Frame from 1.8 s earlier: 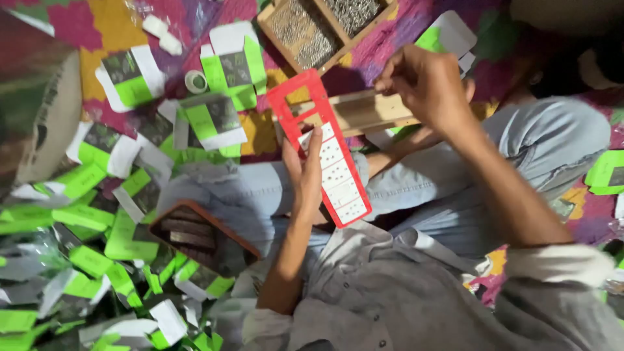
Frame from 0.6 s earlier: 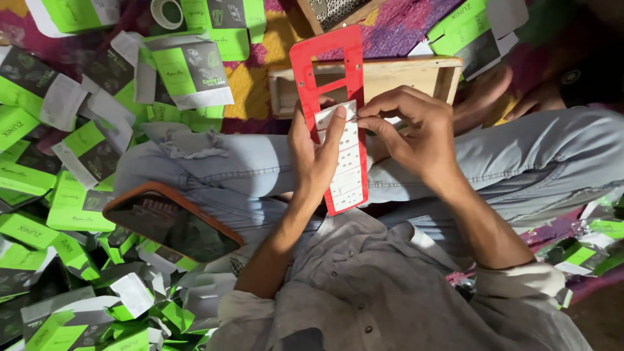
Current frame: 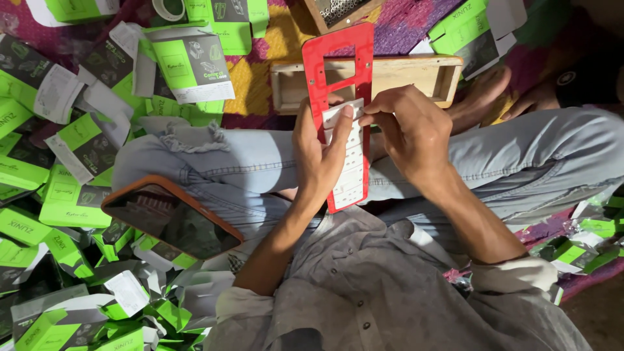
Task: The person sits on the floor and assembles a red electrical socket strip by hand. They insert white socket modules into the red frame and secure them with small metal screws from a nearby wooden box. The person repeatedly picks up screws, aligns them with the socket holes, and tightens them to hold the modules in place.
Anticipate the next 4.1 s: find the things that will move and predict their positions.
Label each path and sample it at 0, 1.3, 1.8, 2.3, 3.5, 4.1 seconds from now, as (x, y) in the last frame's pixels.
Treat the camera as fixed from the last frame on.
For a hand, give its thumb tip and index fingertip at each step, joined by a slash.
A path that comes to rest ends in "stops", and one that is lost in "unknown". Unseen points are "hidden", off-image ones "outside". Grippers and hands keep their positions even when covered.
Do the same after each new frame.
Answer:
red socket strip with white modules: (341, 119) (361, 110) (366, 110) (356, 110) (337, 121) (334, 130)
left hand: (349, 110)/(336, 100) (374, 106)/(353, 92) (384, 108)/(360, 87) (361, 103)/(340, 85) (342, 106)/(327, 97) (337, 106)/(324, 98)
right hand: (373, 109)/(373, 106) (378, 99)/(385, 77) (384, 101)/(388, 82) (381, 98)/(376, 76) (354, 106)/(356, 97) (351, 120)/(352, 99)

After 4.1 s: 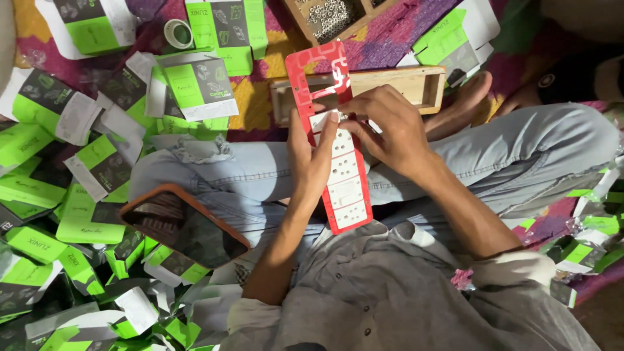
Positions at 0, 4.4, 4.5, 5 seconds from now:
red socket strip with white modules: (331, 138) (343, 153) (343, 153) (336, 147)
left hand: (333, 116)/(321, 110) (345, 122)/(341, 113) (344, 122)/(340, 113) (340, 125)/(333, 118)
right hand: (347, 127)/(346, 107) outside outside (392, 102)/(389, 98)

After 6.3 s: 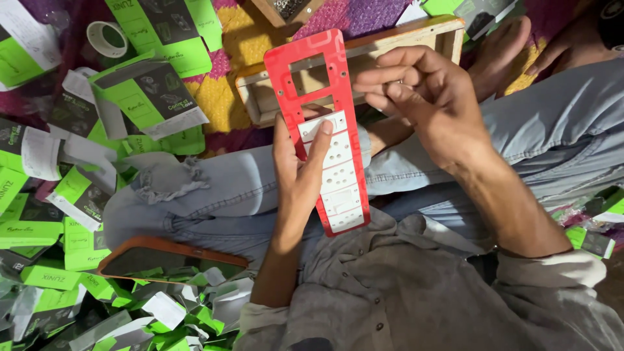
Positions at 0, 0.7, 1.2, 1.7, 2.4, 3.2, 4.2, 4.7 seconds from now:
red socket strip with white modules: (322, 135) (324, 131) (330, 135) (335, 136) (331, 133) (328, 134) (335, 137) (338, 144)
small metal screw: (398, 83) (345, 133) (354, 134) (354, 132) hidden hidden hidden hidden
left hand: (328, 122)/(315, 111) (334, 128)/(317, 117) (340, 136)/(322, 117) (342, 138)/(326, 121) (338, 136)/(323, 119) (335, 135)/(318, 122) (340, 135)/(316, 116) (346, 147)/(322, 128)
right hand: (392, 83)/(384, 59) (354, 126)/(358, 126) (355, 142)/(368, 132) (355, 140)/(362, 105) (355, 129)/(351, 101) (349, 123)/(347, 100) (345, 117)/(340, 97) (352, 123)/(348, 107)

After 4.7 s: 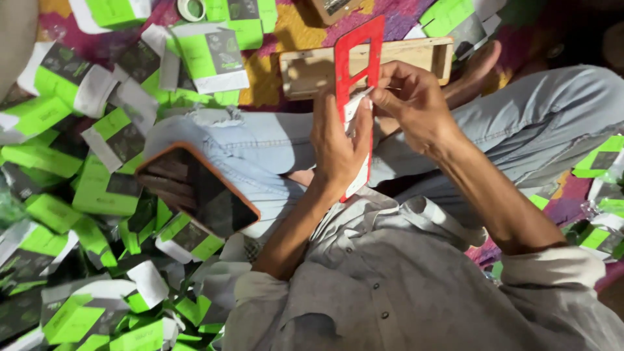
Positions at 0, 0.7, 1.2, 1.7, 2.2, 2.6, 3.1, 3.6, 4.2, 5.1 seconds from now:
red socket strip with white modules: (358, 107) (352, 108) (351, 110) (338, 108) (359, 96) (347, 110) (337, 133) (266, 37) (212, 38) (249, 21)
left hand: (367, 104)/(350, 83) (360, 100)/(346, 83) (360, 101)/(346, 84) (336, 91)/(322, 68) (386, 122)/(362, 75) (355, 105)/(344, 79) (287, 100)/(350, 88) (277, 118)/(326, 68) (262, 147)/(284, 93) (270, 127)/(277, 85)
right hand: (370, 93)/(367, 83) (370, 83)/(363, 82) (368, 88)/(364, 86) (368, 106)/(360, 94) (368, 104)/(372, 86) (363, 93)/(355, 78) (372, 55)/(381, 40) (369, 89)/(359, 101) (342, 49)/(340, 39) outside

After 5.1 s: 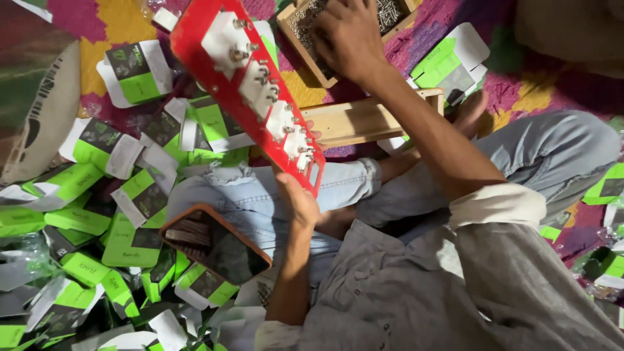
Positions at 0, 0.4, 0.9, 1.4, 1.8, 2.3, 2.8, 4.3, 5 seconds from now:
red socket strip with white modules: (256, 90) (281, 96) (322, 101) (322, 102) (323, 102) (323, 103) (323, 103) (268, 103) (268, 106)
left hand: (278, 181)/(284, 139) (274, 150)/(315, 123) (304, 141)/(345, 126) (304, 142)/(346, 127) (303, 142)/(348, 127) (302, 143)/(346, 127) (302, 143)/(344, 126) (263, 157)/(291, 122) (258, 157)/(296, 122)
right hand: (320, 35)/(322, 31) (365, 103)/(370, 100) (366, 148)/(363, 135) (362, 146)/(360, 136) (360, 147)/(357, 136) (360, 149)/(359, 139) (358, 149)/(360, 140) (397, 114)/(397, 103) (351, 133)/(334, 130)

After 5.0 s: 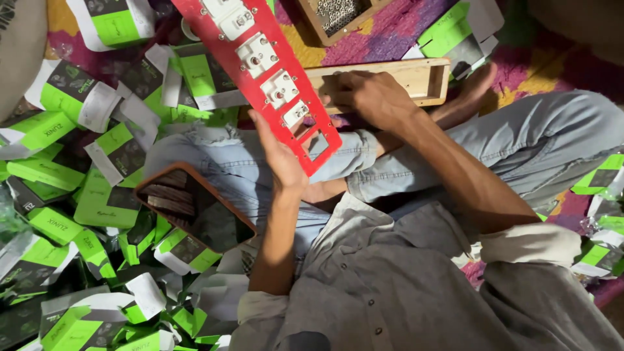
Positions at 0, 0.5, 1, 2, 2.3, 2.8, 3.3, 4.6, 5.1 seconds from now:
red socket strip with white modules: (261, 60) (272, 57) (306, 60) stops
left hand: (247, 116)/(290, 83) (258, 107)/(311, 84) (283, 107)/(331, 92) (286, 109)/(326, 90) (288, 108)/(331, 91) (283, 110)/(322, 91) (282, 109)/(322, 92) (283, 113)/(314, 92) (284, 114)/(320, 92)
right hand: (349, 102)/(331, 97) (351, 93)/(349, 82) (363, 102)/(362, 90) (349, 113)/(348, 104) (346, 115)/(352, 106) (348, 114)/(350, 104) stops

